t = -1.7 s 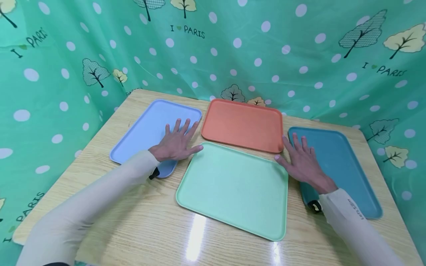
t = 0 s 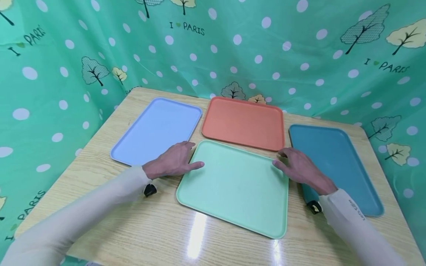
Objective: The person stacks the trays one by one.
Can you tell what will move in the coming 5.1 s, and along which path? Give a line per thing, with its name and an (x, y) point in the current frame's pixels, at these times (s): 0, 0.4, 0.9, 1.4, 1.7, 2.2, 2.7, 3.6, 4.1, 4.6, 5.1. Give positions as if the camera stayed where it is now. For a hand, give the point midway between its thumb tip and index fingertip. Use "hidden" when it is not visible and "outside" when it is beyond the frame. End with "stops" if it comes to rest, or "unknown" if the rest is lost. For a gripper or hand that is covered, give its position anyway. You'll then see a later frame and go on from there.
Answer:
left hand: (195, 156) (193, 163) (186, 172) (182, 179) (180, 182) (178, 185) (177, 187) (176, 187) (176, 187) (178, 181) (178, 179)

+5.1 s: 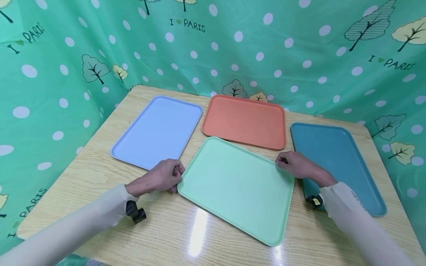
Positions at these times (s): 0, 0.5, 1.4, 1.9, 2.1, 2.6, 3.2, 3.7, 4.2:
light green tray: (239, 187) (239, 189) (240, 195) (241, 199) (241, 200) (241, 200) (240, 200) (240, 200) (236, 198)
left hand: (179, 178) (179, 175) (185, 168) (190, 163) (193, 160) (196, 157) (200, 152) (203, 148) (205, 144)
right hand: (276, 165) (272, 167) (264, 171) (264, 172) (265, 172) stops

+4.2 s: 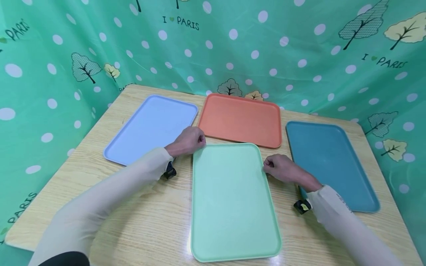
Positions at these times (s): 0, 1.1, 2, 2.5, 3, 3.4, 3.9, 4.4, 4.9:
left hand: (200, 144) (207, 139) (208, 138) (208, 138) (202, 128) (203, 117) (204, 109) (202, 105) (202, 103)
right hand: (264, 170) (265, 172) (267, 172) (266, 173) (269, 166) (272, 155) (273, 149) stops

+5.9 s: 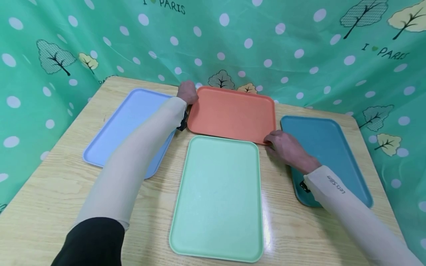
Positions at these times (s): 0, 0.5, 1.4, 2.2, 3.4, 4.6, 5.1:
coral red tray: (232, 115) (233, 115) (232, 114) (231, 112) (226, 125) (222, 142) (221, 145)
left hand: (191, 95) (192, 95) (191, 95) (186, 93) (175, 104) (176, 118) (176, 119)
right hand: (264, 146) (265, 146) (266, 144) (267, 144) (264, 164) (258, 184) (258, 187)

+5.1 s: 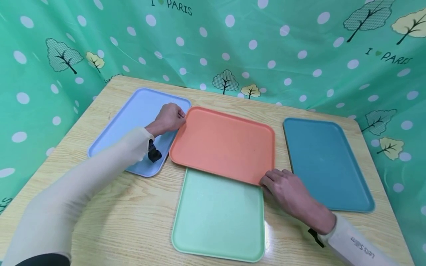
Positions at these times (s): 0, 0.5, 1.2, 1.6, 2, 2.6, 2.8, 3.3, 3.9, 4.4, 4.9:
left hand: (181, 119) (180, 121) (180, 124) (180, 125) (179, 126) (177, 129) (174, 132) (169, 139) (166, 148) (164, 154) (164, 158)
right hand: (260, 187) (260, 189) (260, 193) (260, 194) (261, 194) (265, 188) (268, 179) (270, 170) (270, 157) (272, 150) (275, 144)

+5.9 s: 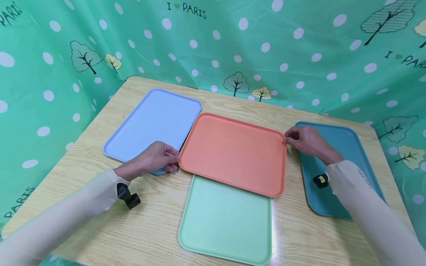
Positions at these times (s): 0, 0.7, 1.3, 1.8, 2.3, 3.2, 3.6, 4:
coral red tray: (235, 153) (235, 153) (236, 154) (239, 153) (240, 158) (236, 172) (235, 178) (234, 184)
left hand: (176, 159) (177, 159) (178, 158) (178, 143) (182, 129) (191, 125) (196, 127) (202, 130)
right hand: (284, 138) (272, 131) (275, 132) (284, 142) (291, 161) (286, 198) (282, 211) (278, 226)

